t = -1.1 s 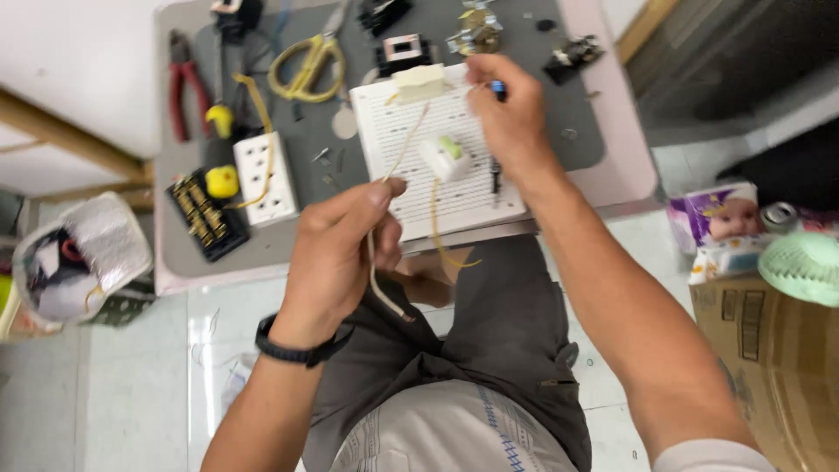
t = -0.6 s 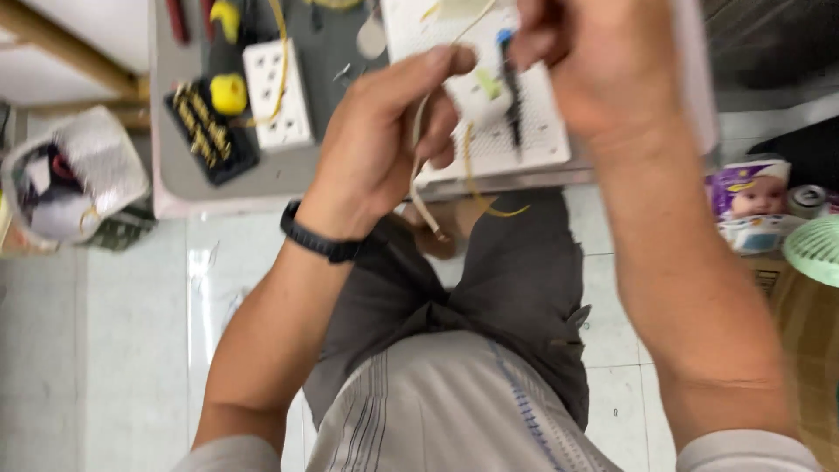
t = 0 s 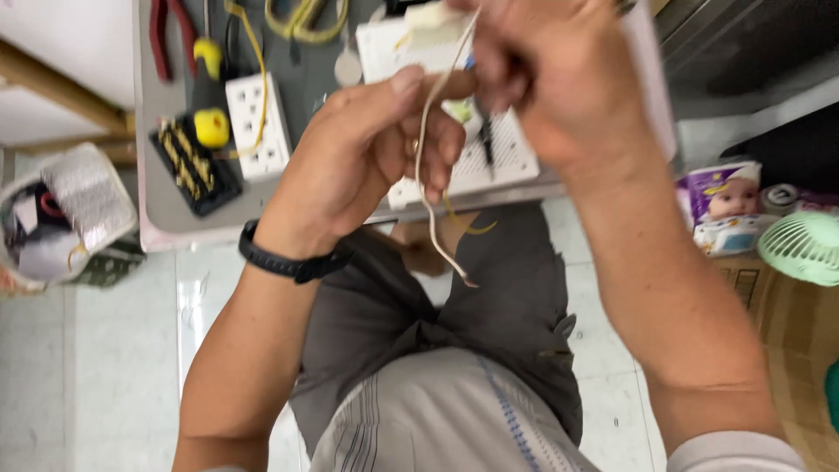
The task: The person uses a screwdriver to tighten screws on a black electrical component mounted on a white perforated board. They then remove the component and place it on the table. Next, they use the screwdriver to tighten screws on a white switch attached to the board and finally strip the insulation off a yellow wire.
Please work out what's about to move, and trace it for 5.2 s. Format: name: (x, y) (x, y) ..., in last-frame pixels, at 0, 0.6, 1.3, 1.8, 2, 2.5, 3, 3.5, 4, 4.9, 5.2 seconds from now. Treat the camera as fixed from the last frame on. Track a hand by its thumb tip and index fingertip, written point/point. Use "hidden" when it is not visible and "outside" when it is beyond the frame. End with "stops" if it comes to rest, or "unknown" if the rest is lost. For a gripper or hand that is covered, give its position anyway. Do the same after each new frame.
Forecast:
short white wire: (421, 147) (485, 103) (478, 146) (434, 222) (390, 296) (420, 204) (473, 288) (456, 270) (422, 234) (409, 318) (427, 217)
left hand: (415, 80)/(478, 96) (485, 134)/(479, 144) (451, 139)/(451, 125) (451, 144)/(473, 141) (435, 157)/(458, 152) (417, 146)/(432, 150) (436, 189)/(443, 202) (439, 208)/(442, 211) (438, 216)/(448, 219) (429, 219)/(433, 225) (434, 186)/(432, 199)
right hand: outside/(462, 19) (491, 47)/(463, 75) (484, 102)/(449, 118) (443, 188)/(417, 194) (413, 196)/(409, 189) (408, 220)/(423, 217) (428, 215)/(409, 224) (436, 244)/(424, 245) (411, 253)/(443, 246) (413, 262)/(404, 254) (413, 239)/(442, 242)

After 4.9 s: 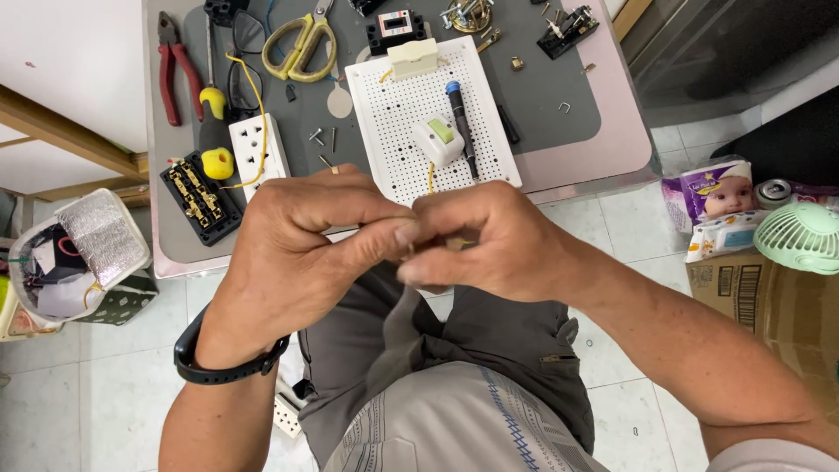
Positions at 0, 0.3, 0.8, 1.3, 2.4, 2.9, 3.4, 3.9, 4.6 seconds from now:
short white wire: (402, 321) (415, 229) (462, 281) hidden (484, 294) (456, 308) hidden hidden (491, 78)
white switch with green rocker and yellow lead: (438, 139) (438, 139) (438, 139) (438, 139) (438, 139) (438, 139) (442, 142) (401, 105) (393, 125)
left hand: (413, 229)/(418, 235) (418, 201)/(417, 212) (397, 177)/(408, 169) (432, 252)/(437, 254) (454, 248)/(451, 257) (446, 227)/(446, 239) (454, 170)/(433, 142) (368, 92)/(399, 72) (360, 107)/(398, 95)
right hand: (404, 271)/(396, 264) (404, 250)/(431, 251) (417, 236)/(437, 242) (417, 285)/(430, 278) (446, 273)/(436, 277) (437, 264)/(429, 246) (539, 263)/(569, 310) (596, 211)/(585, 223) (493, 76)/(487, 81)

